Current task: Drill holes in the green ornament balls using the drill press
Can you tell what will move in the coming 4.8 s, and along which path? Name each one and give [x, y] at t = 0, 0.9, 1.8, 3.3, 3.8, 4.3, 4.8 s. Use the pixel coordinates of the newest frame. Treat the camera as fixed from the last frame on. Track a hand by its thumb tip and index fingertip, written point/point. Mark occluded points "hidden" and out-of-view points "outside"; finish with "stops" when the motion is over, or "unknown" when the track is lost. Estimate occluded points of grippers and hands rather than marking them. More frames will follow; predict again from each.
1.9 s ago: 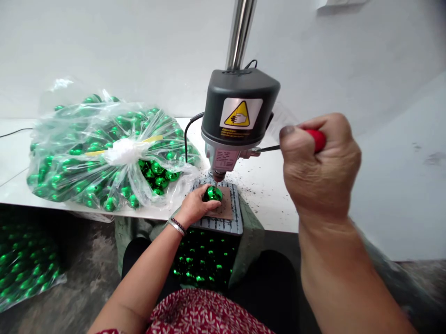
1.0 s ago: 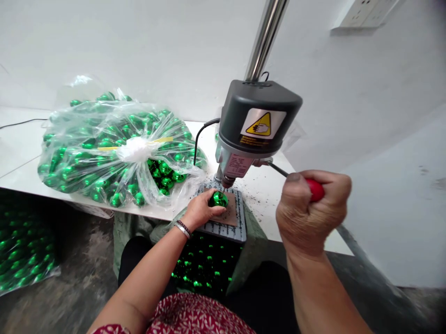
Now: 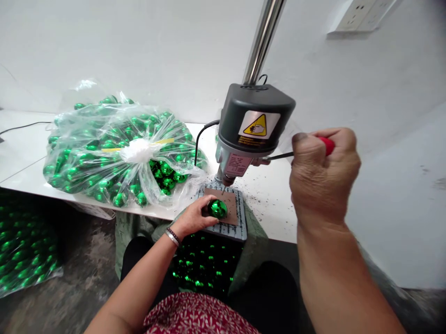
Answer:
drill press lever with red knob: [325, 146] [325, 149] [324, 150] [325, 153] [320, 170] [311, 183] [302, 194]
green ornament ball: hidden [187, 184] [211, 202] [220, 201] stops
left hand: [218, 222]/[221, 203] [190, 185]/[186, 175] [215, 209]/[213, 194] [223, 210]/[223, 192] stops
right hand: [300, 133]/[303, 143] [302, 141]/[304, 147] [301, 136]/[303, 148] [299, 140]/[306, 149] [296, 156]/[302, 165] [294, 170]/[294, 176] [283, 185]/[285, 188]

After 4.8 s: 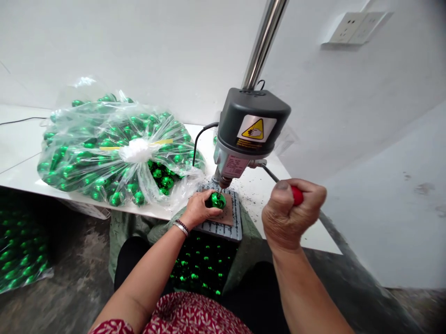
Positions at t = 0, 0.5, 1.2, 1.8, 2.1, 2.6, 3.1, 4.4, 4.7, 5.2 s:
drill press lever with red knob: [295, 196] [317, 146] [317, 147] [316, 147] [316, 146] [318, 147] [316, 162] [305, 184] [316, 153] [317, 153]
green ornament ball: hidden hidden hidden [197, 196] [204, 198] [215, 201] [217, 201] [218, 201] [215, 218] hidden
left hand: [220, 212]/[218, 194] [218, 213]/[216, 197] [175, 186]/[169, 177] [203, 201]/[200, 186] [212, 202]/[209, 193] [220, 208]/[219, 195] [223, 209]/[221, 195] [222, 210]/[220, 199] [213, 231]/[220, 209] [168, 197]/[164, 193]
right hand: [277, 187]/[279, 189] [295, 135]/[299, 147] [294, 136]/[298, 145] [295, 135]/[298, 145] [293, 134]/[299, 146] [296, 133]/[300, 146] [296, 150]/[299, 158] [286, 171]/[289, 176] [296, 141]/[298, 151] [296, 143]/[300, 151]

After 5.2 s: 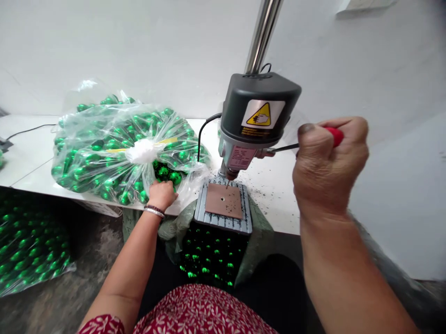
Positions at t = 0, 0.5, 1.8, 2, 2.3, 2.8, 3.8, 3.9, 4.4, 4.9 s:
drill press lever with red knob: [333, 136] [332, 139] [332, 140] [332, 141] [329, 154] [321, 170] [331, 141] [332, 141] [330, 142] [331, 146]
green ornament ball: hidden [190, 179] [228, 194] [229, 194] [227, 195] [226, 195] [223, 199] [223, 203] [214, 264] hidden
left hand: [175, 194]/[171, 190] [184, 174]/[187, 171] [227, 202]/[224, 187] [229, 203]/[226, 187] [229, 204]/[226, 187] [229, 205]/[226, 188] [228, 207]/[227, 191] [223, 212]/[227, 195] [175, 182]/[172, 173] [187, 184]/[179, 173]
right hand: [308, 128]/[313, 136] [305, 129]/[311, 136] [305, 129]/[312, 137] [306, 129]/[313, 138] [307, 143]/[310, 149] [300, 157]/[303, 164] [307, 131]/[308, 141] [309, 128]/[314, 136] [308, 130]/[310, 138] [309, 132]/[308, 139]

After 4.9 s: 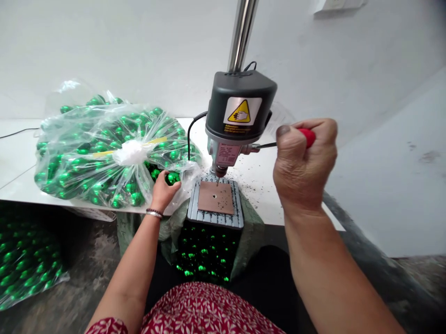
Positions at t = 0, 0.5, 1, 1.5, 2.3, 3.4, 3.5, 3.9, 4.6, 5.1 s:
drill press lever with red knob: [306, 138] [304, 137] [303, 139] [304, 140] [303, 153] [286, 178] [293, 166] [302, 138] [293, 100] [293, 100]
green ornament ball: [172, 178] [202, 193] [212, 191] [215, 192] [215, 192] [216, 191] [215, 192] [217, 192] [265, 212] [247, 244]
left hand: [179, 183]/[170, 172] [207, 199]/[203, 183] [215, 199]/[213, 182] [219, 200]/[218, 182] [220, 200]/[218, 186] [220, 200]/[219, 184] [219, 200]/[218, 185] [218, 201]/[216, 184] [167, 182]/[169, 174] [160, 174]/[157, 166]
right hand: [285, 126]/[287, 133] [283, 126]/[287, 134] [284, 128]/[289, 135] [287, 128]/[289, 135] [281, 142]/[288, 147] [272, 167]/[274, 169] [276, 153]/[279, 158] [287, 122]/[289, 136] [262, 178]/[259, 174] [250, 223]/[243, 216]

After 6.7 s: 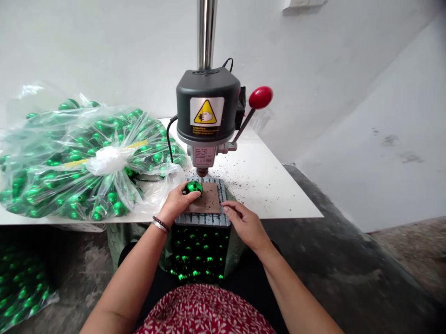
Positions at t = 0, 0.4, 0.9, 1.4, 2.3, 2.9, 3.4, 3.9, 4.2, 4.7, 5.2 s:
drill press lever with red knob: [261, 97] [261, 97] [261, 97] [261, 97] [261, 97] [261, 97] [256, 104] [263, 117] [267, 126] [263, 155] [258, 173]
green ornament ball: [193, 190] [198, 192] [197, 191] [200, 188] [201, 193] stops
left hand: [199, 192]/[196, 186] [203, 199]/[198, 184] [198, 200]/[197, 182] [197, 191]/[199, 181] [203, 199]/[201, 185] stops
right hand: [225, 207]/[221, 206] [227, 209]/[222, 208] [203, 195]/[198, 184] [201, 187]/[202, 187] [202, 197]/[200, 191] [217, 186]/[215, 178] [261, 64]/[244, 98] unknown

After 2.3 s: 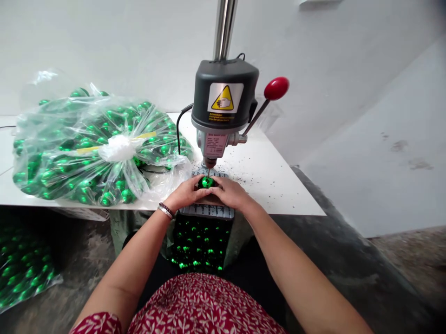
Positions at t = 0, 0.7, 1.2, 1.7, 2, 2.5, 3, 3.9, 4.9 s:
drill press lever with red knob: [277, 89] [277, 89] [271, 94] [277, 108] [281, 116] [274, 145] [268, 163] [280, 122] [289, 115]
left hand: [209, 190]/[207, 178] [210, 193]/[207, 175] [210, 193]/[207, 176] [211, 193]/[207, 176] [210, 193]/[206, 176] [210, 193]/[206, 176] [211, 193]/[207, 177] [210, 195]/[207, 180] [170, 172]/[172, 162]
right hand: [208, 188]/[205, 182] [223, 177]/[221, 170] [283, 50]/[259, 88] unknown

